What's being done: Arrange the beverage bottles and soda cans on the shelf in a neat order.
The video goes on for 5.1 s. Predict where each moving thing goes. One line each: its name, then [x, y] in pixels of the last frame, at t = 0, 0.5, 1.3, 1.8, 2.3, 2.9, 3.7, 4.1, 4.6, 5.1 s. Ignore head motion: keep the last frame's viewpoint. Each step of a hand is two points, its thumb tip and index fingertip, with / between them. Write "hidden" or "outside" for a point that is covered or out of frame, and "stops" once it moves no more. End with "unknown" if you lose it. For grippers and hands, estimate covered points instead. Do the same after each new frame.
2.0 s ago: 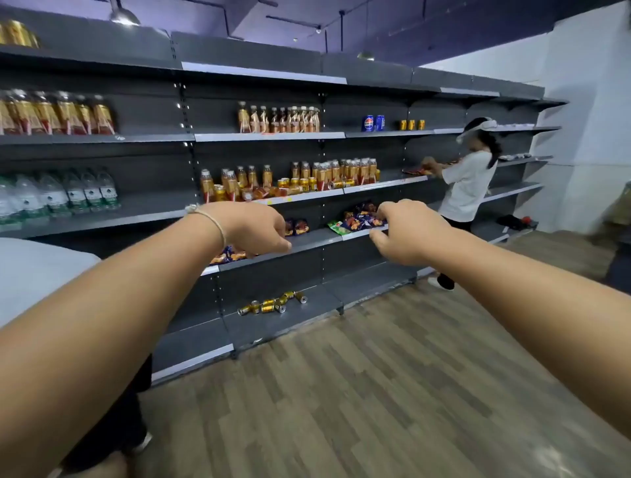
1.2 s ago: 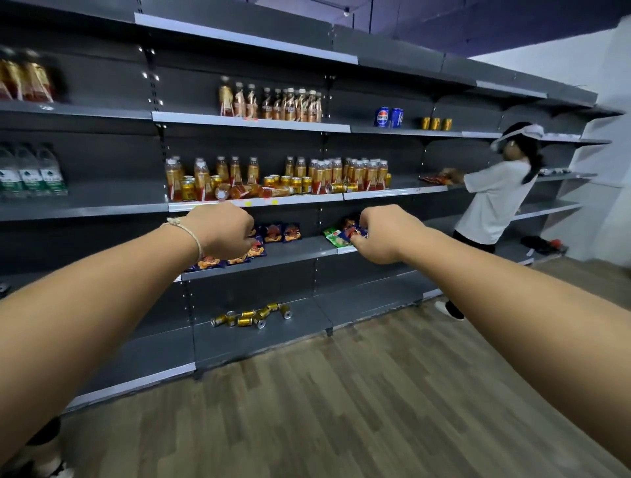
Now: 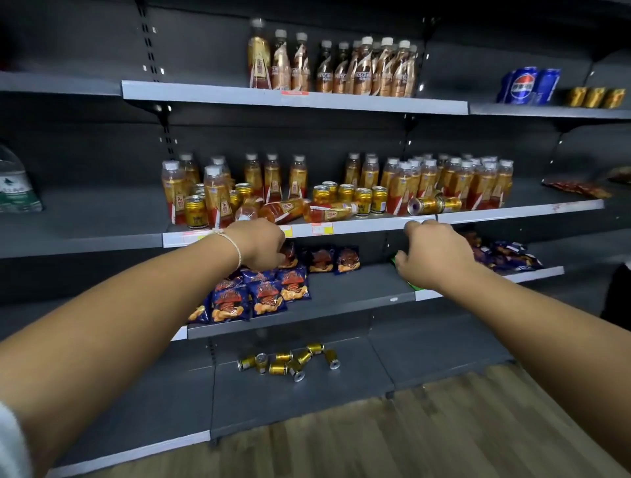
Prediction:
gold Red Bull can: hidden [235, 195] [235, 195] [235, 195] [235, 195] [235, 195] [235, 195] [233, 197] [252, 169] [328, 149]
left hand: [286, 256]/[272, 256] [312, 203]/[302, 206] [313, 179]/[307, 183] [321, 168]/[317, 168] [310, 175]/[311, 177] [267, 178]/[269, 181] [224, 158]/[229, 157] [226, 162]/[232, 163] [238, 157]/[237, 159] [333, 167]/[326, 163]
right hand: [398, 248]/[410, 237] [380, 198]/[385, 191] [354, 174]/[358, 167] [358, 161]/[360, 156] [335, 173]/[333, 166] [285, 180]/[284, 175] [235, 189]/[232, 183] [231, 205]/[225, 190] [246, 171]/[250, 155] [323, 149]/[328, 135]

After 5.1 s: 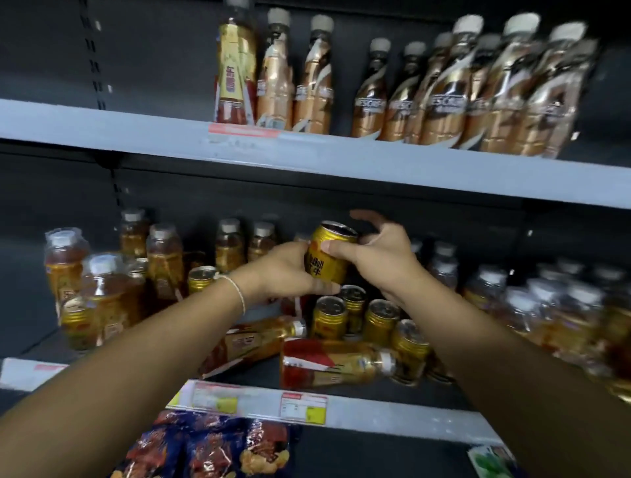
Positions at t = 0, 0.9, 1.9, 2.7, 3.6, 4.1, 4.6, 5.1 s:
gold Red Bull can: [329, 252] outside outside outside outside hidden hidden hidden
amber energy drink bottle: hidden outside outside outside outside outside [629, 366] [429, 352]
left hand: [339, 289]/[329, 273] outside outside outside outside outside outside/[595, 373] [437, 379]/[414, 351]
right hand: [320, 249]/[345, 215] outside outside outside outside outside [615, 327]/[577, 292] [390, 314]/[390, 285]

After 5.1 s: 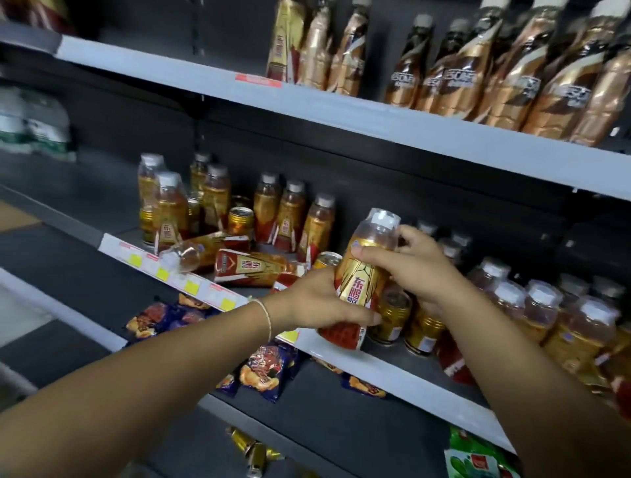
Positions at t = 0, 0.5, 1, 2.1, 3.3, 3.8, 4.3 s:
amber energy drink bottle: [361, 279] [296, 212] [247, 191] [179, 162] [179, 162] hidden hidden
gold Red Bull can: [241, 222] [241, 222] [241, 222] [241, 222] [233, 187] [256, 181] [408, 249]
left hand: [378, 318]/[372, 296] [313, 255]/[298, 234] [252, 227]/[254, 225] [234, 225]/[230, 209] [244, 217]/[232, 202] [279, 209]/[278, 198] [428, 286]/[412, 262]
right hand: [351, 253]/[367, 236] [289, 205]/[309, 189] [263, 199]/[290, 182] [238, 192]/[245, 178] [231, 172]/[252, 161] [254, 159]/[285, 158] [393, 237]/[415, 236]

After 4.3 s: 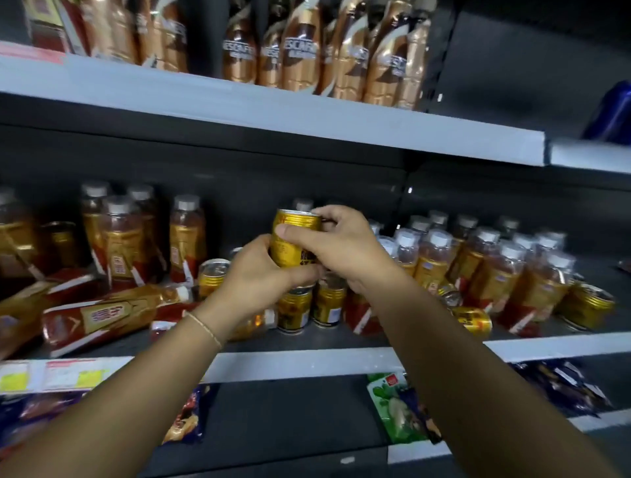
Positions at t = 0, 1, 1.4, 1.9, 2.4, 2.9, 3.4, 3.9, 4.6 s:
gold Red Bull can: [295, 241] [524, 281] [597, 314] [603, 310] [592, 305] outside outside outside hidden
amber energy drink bottle: [538, 294] [538, 294] [538, 294] [538, 294] [538, 294] [538, 294] [559, 286] [543, 284] [287, 309]
left hand: [323, 270]/[301, 248] [537, 316]/[533, 290] [575, 338]/[565, 335] [576, 339]/[556, 322] [558, 330]/[545, 322] [540, 323]/[541, 326] [552, 320]/[540, 322] [576, 335]/[531, 295] [324, 367]/[283, 321]
right hand: [275, 231]/[296, 222] [493, 278]/[505, 269] [561, 307]/[572, 302] [561, 303]/[570, 303] [547, 299]/[558, 301] [557, 270]/[557, 254] [547, 274]/[566, 251] [542, 253]/[546, 234] [270, 274]/[282, 246]

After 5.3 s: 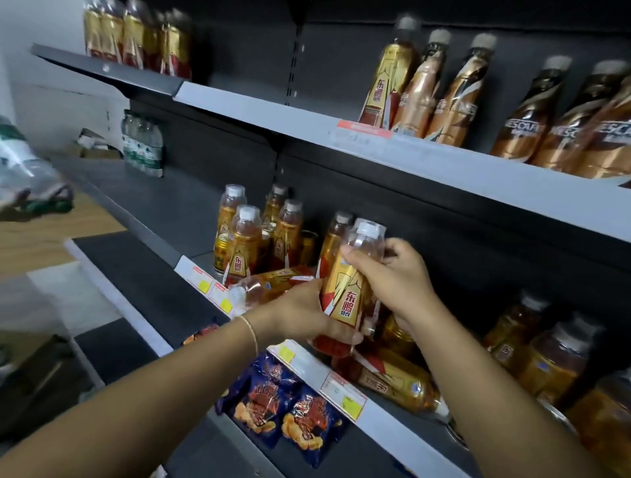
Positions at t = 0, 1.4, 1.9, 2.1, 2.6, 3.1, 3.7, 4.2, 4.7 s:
amber energy drink bottle: [349, 287] [317, 236] [310, 245] [311, 245] [303, 238] stops
amber energy drink bottle: [243, 246] [243, 246] [243, 246] [243, 246] [243, 246] [249, 247] [274, 245] [279, 240] [279, 240]
left hand: [359, 341]/[352, 304] [290, 261]/[287, 266] [287, 275]/[280, 276] [286, 277]/[276, 275] [265, 241]/[268, 248] [230, 245]/[231, 254] [229, 244]/[243, 246] [211, 253]/[215, 248] [229, 264]/[225, 247]
right hand: [341, 250]/[361, 249] [303, 218]/[331, 215] [298, 229]/[307, 235] [298, 229]/[309, 233] [292, 208]/[314, 196] [242, 231]/[253, 215] [273, 224]/[302, 207] [222, 232]/[240, 227] [213, 238]/[240, 226]

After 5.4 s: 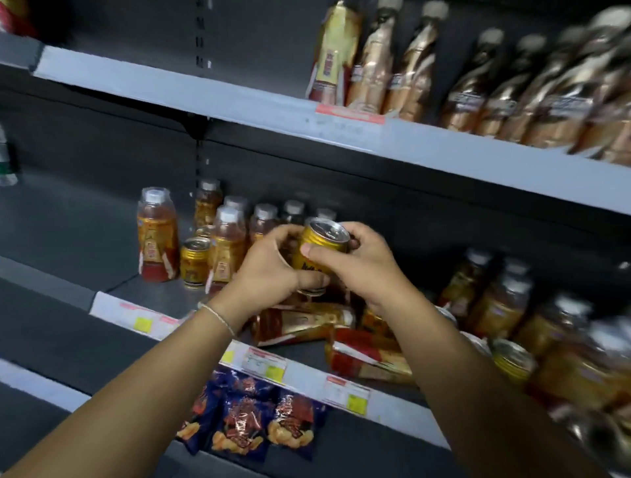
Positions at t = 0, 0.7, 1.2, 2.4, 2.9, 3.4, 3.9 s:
gold Red Bull can: [320, 255] outside outside outside outside stops
left hand: [327, 283]/[312, 238] outside outside outside outside outside outside
right hand: [300, 248]/[320, 232] outside outside outside outside outside outside

